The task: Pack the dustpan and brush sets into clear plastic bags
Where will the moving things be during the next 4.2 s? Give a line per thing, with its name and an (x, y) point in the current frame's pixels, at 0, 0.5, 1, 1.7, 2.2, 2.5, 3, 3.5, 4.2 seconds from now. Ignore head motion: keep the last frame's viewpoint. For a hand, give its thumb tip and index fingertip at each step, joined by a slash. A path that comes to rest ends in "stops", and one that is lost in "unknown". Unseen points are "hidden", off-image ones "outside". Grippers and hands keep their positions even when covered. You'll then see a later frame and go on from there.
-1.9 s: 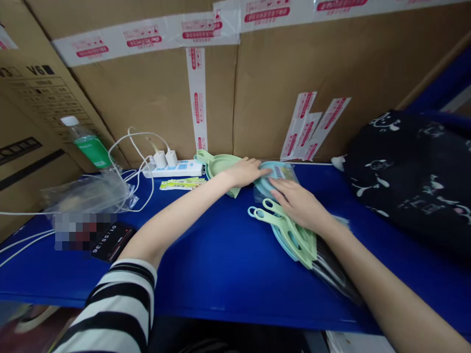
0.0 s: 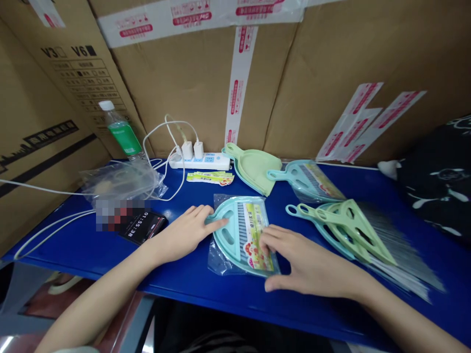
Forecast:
light blue dustpan: (237, 236) (239, 235) (238, 234) (239, 235) (237, 240) (236, 244) (235, 242) (234, 223) (247, 212)
light blue hand brush: (240, 232) (240, 230) (238, 230) (241, 230) (237, 232) (237, 237) (236, 234) (235, 218) (246, 209)
clear plastic bag: (243, 240) (249, 237) (253, 237) (250, 239) (252, 244) (254, 249) (252, 248) (247, 231) (259, 238)
yellow-green paper label: (255, 235) (257, 233) (254, 233) (258, 235) (291, 203) (239, 187) (209, 177) stops
left hand: (200, 224)/(229, 220) (195, 223)/(226, 220) (194, 224)/(224, 219) (198, 221)/(227, 219) (193, 223)/(224, 220) (198, 226)/(225, 224) (197, 224)/(222, 222) (194, 214)/(220, 209) (213, 237)/(234, 235)
right hand: (260, 283)/(270, 265) (295, 251)/(313, 262) (286, 228)/(281, 229) (268, 227)/(281, 237) (289, 201)/(310, 218) (239, 179)/(233, 182) (222, 168)/(216, 173) (262, 210)/(258, 195) (269, 206)/(264, 190)

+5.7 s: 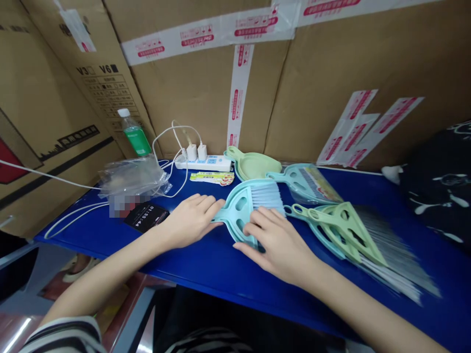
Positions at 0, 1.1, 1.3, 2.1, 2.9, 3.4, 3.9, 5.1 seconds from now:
light blue dustpan: (250, 196) (255, 164) (257, 166) (253, 166) (262, 171) stops
light blue hand brush: (252, 208) (340, 207) (345, 212) (346, 215) (350, 212) (341, 220) (354, 226) (354, 226)
light blue dustpan: (304, 183) (304, 183) (304, 183) (304, 183) (299, 174) (235, 194) (231, 216) (234, 226)
light blue hand brush: (307, 181) (307, 181) (307, 181) (307, 181) (302, 173) (235, 190) (231, 213) (234, 221)
clear plastic bag: (313, 183) (313, 183) (313, 183) (313, 183) (307, 177) (240, 200) (232, 222) (245, 229)
yellow-green paper label: (322, 182) (322, 182) (322, 182) (322, 182) (316, 176) (253, 191) (248, 209) (257, 221)
left hand: (224, 221)/(223, 206) (234, 154)/(238, 153) (235, 153)/(242, 153) (228, 152)/(241, 152) (274, 169)/(286, 166) (207, 192)/(222, 181) (200, 209)/(219, 202) (199, 214)/(219, 206)
right hand: (233, 242)/(247, 242) (327, 205)/(342, 220) (329, 220)/(345, 233) (322, 222)/(333, 227) (320, 219)/(327, 219) (302, 212)/(317, 205) (251, 242)/(256, 254) (259, 220)/(263, 212)

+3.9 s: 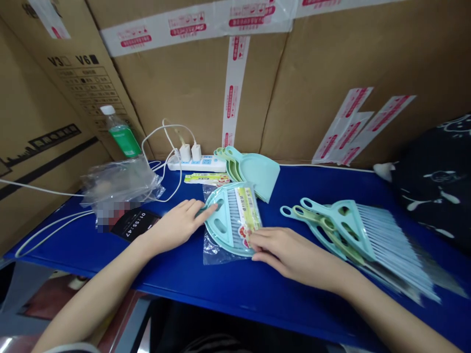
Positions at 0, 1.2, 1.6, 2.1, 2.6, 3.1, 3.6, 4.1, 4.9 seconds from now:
light blue dustpan: (230, 222) (234, 232) (238, 254) (237, 255) (232, 225) (234, 224) (241, 220) (234, 231) (232, 231)
light blue hand brush: (230, 218) (233, 227) (237, 246) (236, 246) (232, 220) (234, 218) (240, 214) (232, 225) (231, 227)
clear plastic bag: (231, 227) (244, 235) (251, 260) (247, 262) (239, 232) (242, 230) (239, 237) (176, 211) (122, 188)
yellow-green paper label: (248, 214) (259, 227) (261, 198) (208, 180) stops
left hand: (196, 216)/(217, 207) (195, 221)/(217, 211) (202, 236)/(222, 227) (202, 236)/(221, 227) (195, 215)/(214, 207) (196, 213)/(217, 204) (205, 239)/(225, 233) unknown
right hand: (253, 250)/(259, 263) (260, 226)/(264, 217) (259, 186)/(248, 184) (217, 173)/(207, 176) (259, 214)/(259, 205) (258, 218)/(262, 205) (263, 210)/(256, 193) (255, 217)/(248, 200) (261, 225)/(255, 198)

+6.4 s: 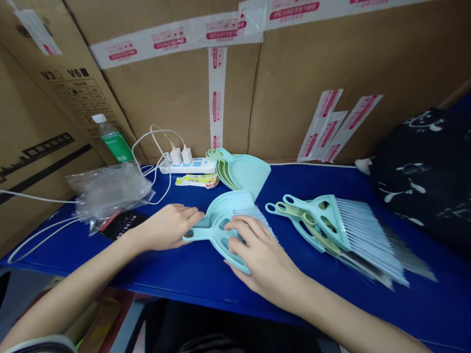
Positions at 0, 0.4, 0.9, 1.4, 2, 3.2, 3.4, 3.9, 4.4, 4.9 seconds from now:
light blue dustpan: (230, 208) (244, 176) (251, 171) (247, 171) (248, 172) (260, 174) stops
light blue hand brush: (239, 233) (237, 229) (242, 217) (343, 181) (336, 210) (354, 215) (353, 209) (349, 207) (326, 208) (318, 211)
left hand: (199, 234)/(199, 225) (210, 180)/(216, 167) (230, 159)/(237, 158) (222, 154)/(234, 154) (223, 155)/(234, 154) (324, 220)/(322, 210) (327, 207)/(330, 197) (313, 208)/(321, 163) (284, 216)/(286, 177) (275, 234)/(280, 193)
right hand: (230, 257)/(228, 255) (224, 271)/(228, 253) (227, 250)/(231, 238) (306, 191)/(304, 192) (324, 224)/(338, 228) (352, 230)/(359, 235) (353, 223)/(362, 232) (340, 216)/(352, 231) (305, 232)/(323, 232) (304, 235)/(322, 241)

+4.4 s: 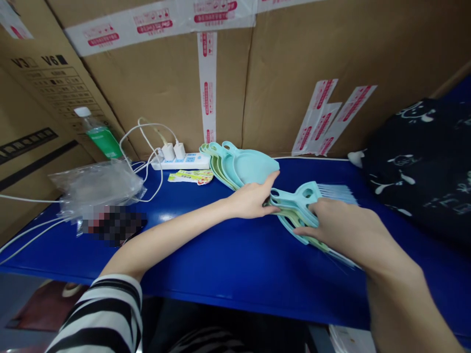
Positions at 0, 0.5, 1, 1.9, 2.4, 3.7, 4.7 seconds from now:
light blue dustpan: (255, 168) (254, 170) (252, 172) (247, 170) (246, 169) (240, 169) (240, 169)
light blue hand brush: (318, 202) (310, 205) (308, 207) (304, 209) (303, 208) (307, 208) (331, 209)
left hand: (277, 211)/(279, 171) (268, 229)/(272, 187) (232, 196)/(246, 187) (243, 184)/(245, 183) (245, 184)/(247, 180) (209, 243)/(215, 243) (207, 244)/(215, 243)
right hand: (297, 226)/(314, 226) (296, 229)/(313, 234) (299, 229)/(309, 232) (287, 224)/(301, 233) (286, 222)/(294, 222) (266, 227)/(264, 197) (301, 207)/(288, 196)

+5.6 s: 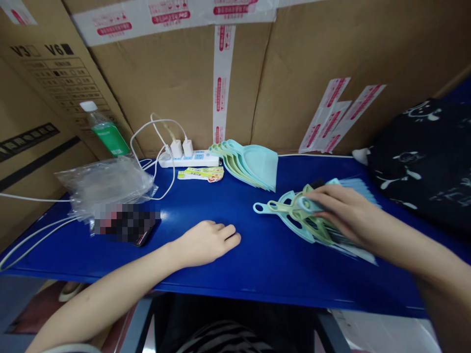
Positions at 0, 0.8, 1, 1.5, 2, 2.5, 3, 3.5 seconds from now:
light blue hand brush: (339, 199) (327, 202) (327, 204) (336, 209) (357, 219) (357, 219) (357, 216) (349, 215)
right hand: (312, 207)/(294, 202) (294, 215)/(281, 201) (295, 211)/(278, 202) (288, 211)/(277, 195) (289, 211)/(275, 200) (298, 207)/(289, 189) (332, 204)/(318, 189) (323, 219)/(311, 201)

